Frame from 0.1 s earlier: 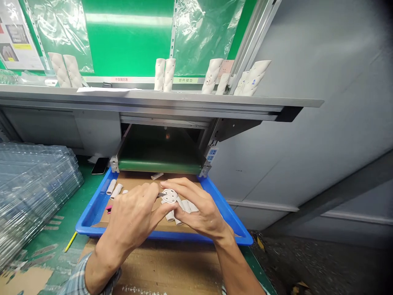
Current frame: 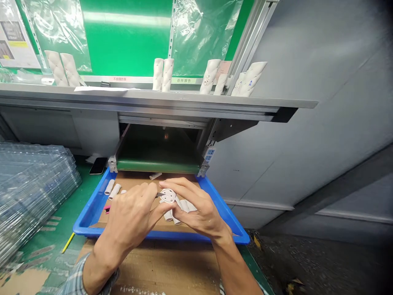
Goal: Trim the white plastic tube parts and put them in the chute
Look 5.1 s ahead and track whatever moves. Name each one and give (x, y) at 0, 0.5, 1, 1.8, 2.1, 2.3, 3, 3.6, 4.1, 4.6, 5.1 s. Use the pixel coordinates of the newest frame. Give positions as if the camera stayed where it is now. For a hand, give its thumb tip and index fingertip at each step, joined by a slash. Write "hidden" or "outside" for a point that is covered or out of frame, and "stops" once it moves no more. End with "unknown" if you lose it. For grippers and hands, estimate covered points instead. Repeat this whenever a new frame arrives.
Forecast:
pink utility knife: (131, 203) (130, 206) (131, 207) (130, 205) (132, 206) (133, 206) (148, 196) (150, 201) hidden hidden hidden
left hand: (171, 199)/(152, 202) (171, 199)/(154, 203) (172, 200)/(155, 206) (173, 201)/(152, 206) (173, 201)/(156, 207) (173, 201)/(155, 208) (161, 197)/(163, 176) (159, 205)/(168, 186) stops
right hand: (171, 200)/(158, 184) (171, 200)/(158, 184) (171, 201)/(161, 185) (170, 200)/(169, 185) (171, 199)/(171, 187) stops

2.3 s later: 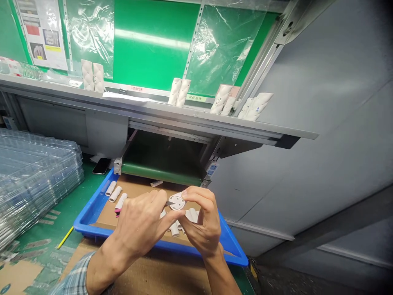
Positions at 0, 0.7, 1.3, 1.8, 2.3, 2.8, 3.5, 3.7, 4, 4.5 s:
white plastic tube: (176, 202) (179, 202) (182, 204) (180, 202) (181, 202) (181, 202) (179, 202) (180, 202) (180, 203) (176, 216)
pink utility knife: (141, 207) (158, 199) (159, 204) hidden hidden hidden hidden (156, 206) (149, 205) (152, 213)
left hand: (181, 207)/(161, 213) (170, 202)/(173, 182) (168, 209)/(178, 192) (165, 207)/(178, 192) (164, 207)/(177, 192) (165, 207)/(178, 192) (163, 205)/(177, 193) (165, 204)/(176, 193) (170, 203)/(176, 192) (185, 227)/(190, 207)
right hand: (178, 205)/(182, 195) (177, 205)/(182, 195) (179, 206)/(185, 197) (180, 204)/(184, 196) (180, 203)/(183, 195) (181, 203)/(184, 195) (179, 202)/(182, 196) (180, 203)/(183, 195) (177, 205)/(183, 194) (176, 216)/(191, 188)

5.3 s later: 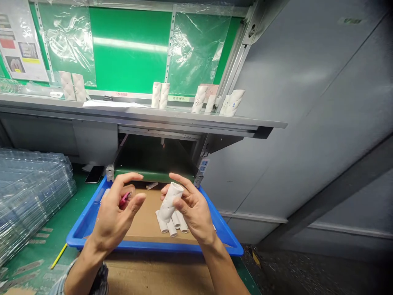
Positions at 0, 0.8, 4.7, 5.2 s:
white plastic tube: (171, 202) (160, 203) hidden hidden
white plastic tube: (163, 141) (163, 141) (163, 141) (144, 144)
pink utility knife: (125, 200) (123, 213) hidden hidden
left hand: (146, 192)/(144, 183) (167, 207)/(144, 211) unknown
right hand: (175, 200)/(170, 177) (159, 210)/(156, 193) (168, 152)/(168, 151) (143, 147)/(145, 145)

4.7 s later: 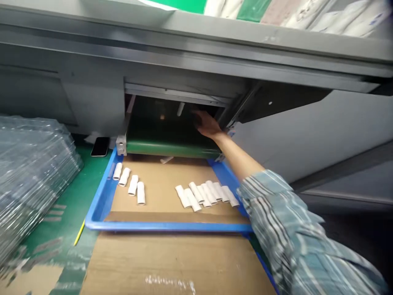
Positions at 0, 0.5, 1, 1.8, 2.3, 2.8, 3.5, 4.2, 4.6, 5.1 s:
white plastic tube: (181, 109) (160, 108) (217, 180) (279, 201) (275, 201) (279, 206) (267, 201) stops
pink utility knife: hidden hidden hidden (213, 211) (207, 211) (205, 215) (203, 211) (174, 212) (169, 209) (169, 209)
right hand: (192, 119)/(190, 119) (158, 113)/(159, 110) (216, 184)/(197, 173) (298, 221)/(250, 182) (308, 203)/(255, 176) (313, 207)/(262, 188) (274, 207)/(256, 181) (245, 199)/(248, 190) (241, 201)/(246, 192) (246, 201)/(244, 190)

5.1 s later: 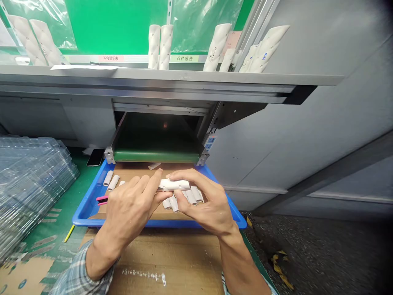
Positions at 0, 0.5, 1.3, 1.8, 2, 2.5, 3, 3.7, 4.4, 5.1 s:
white plastic tube: (174, 185) (170, 180) (161, 182) (167, 183) (163, 190) (162, 190) (162, 189) (165, 191) (165, 184) (169, 185)
pink utility knife: (123, 196) (139, 192) (141, 194) (135, 187) (124, 195) (125, 198) (124, 199) (127, 203) (138, 192) (130, 198)
left hand: (169, 191)/(160, 171) (165, 186)/(163, 171) (162, 184)/(159, 180) (159, 187)/(149, 193) (169, 198)/(150, 194) (167, 195)/(151, 199) (166, 195)/(148, 200) (170, 195)/(154, 202) (162, 195)/(162, 175) (157, 191)/(167, 173)
right hand: (176, 189)/(170, 180) (175, 185)/(173, 171) (163, 190)/(162, 176) (166, 188)/(161, 173) (166, 195)/(155, 180) (167, 194)/(154, 179) (165, 194)/(160, 179) (167, 190)/(166, 182) (164, 193)/(161, 173) (167, 186)/(167, 174)

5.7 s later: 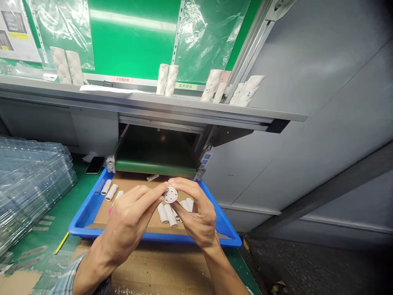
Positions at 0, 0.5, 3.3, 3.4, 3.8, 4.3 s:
white plastic tube: (163, 213) (163, 213) (163, 213) (163, 213) (161, 210) (162, 194)
pink utility knife: (136, 205) hidden hidden (132, 206) (127, 212) (132, 205)
right hand: (169, 196)/(170, 185) (170, 195)/(173, 184) outside outside/(346, 289) (152, 206)/(154, 202) (159, 186)/(165, 179)

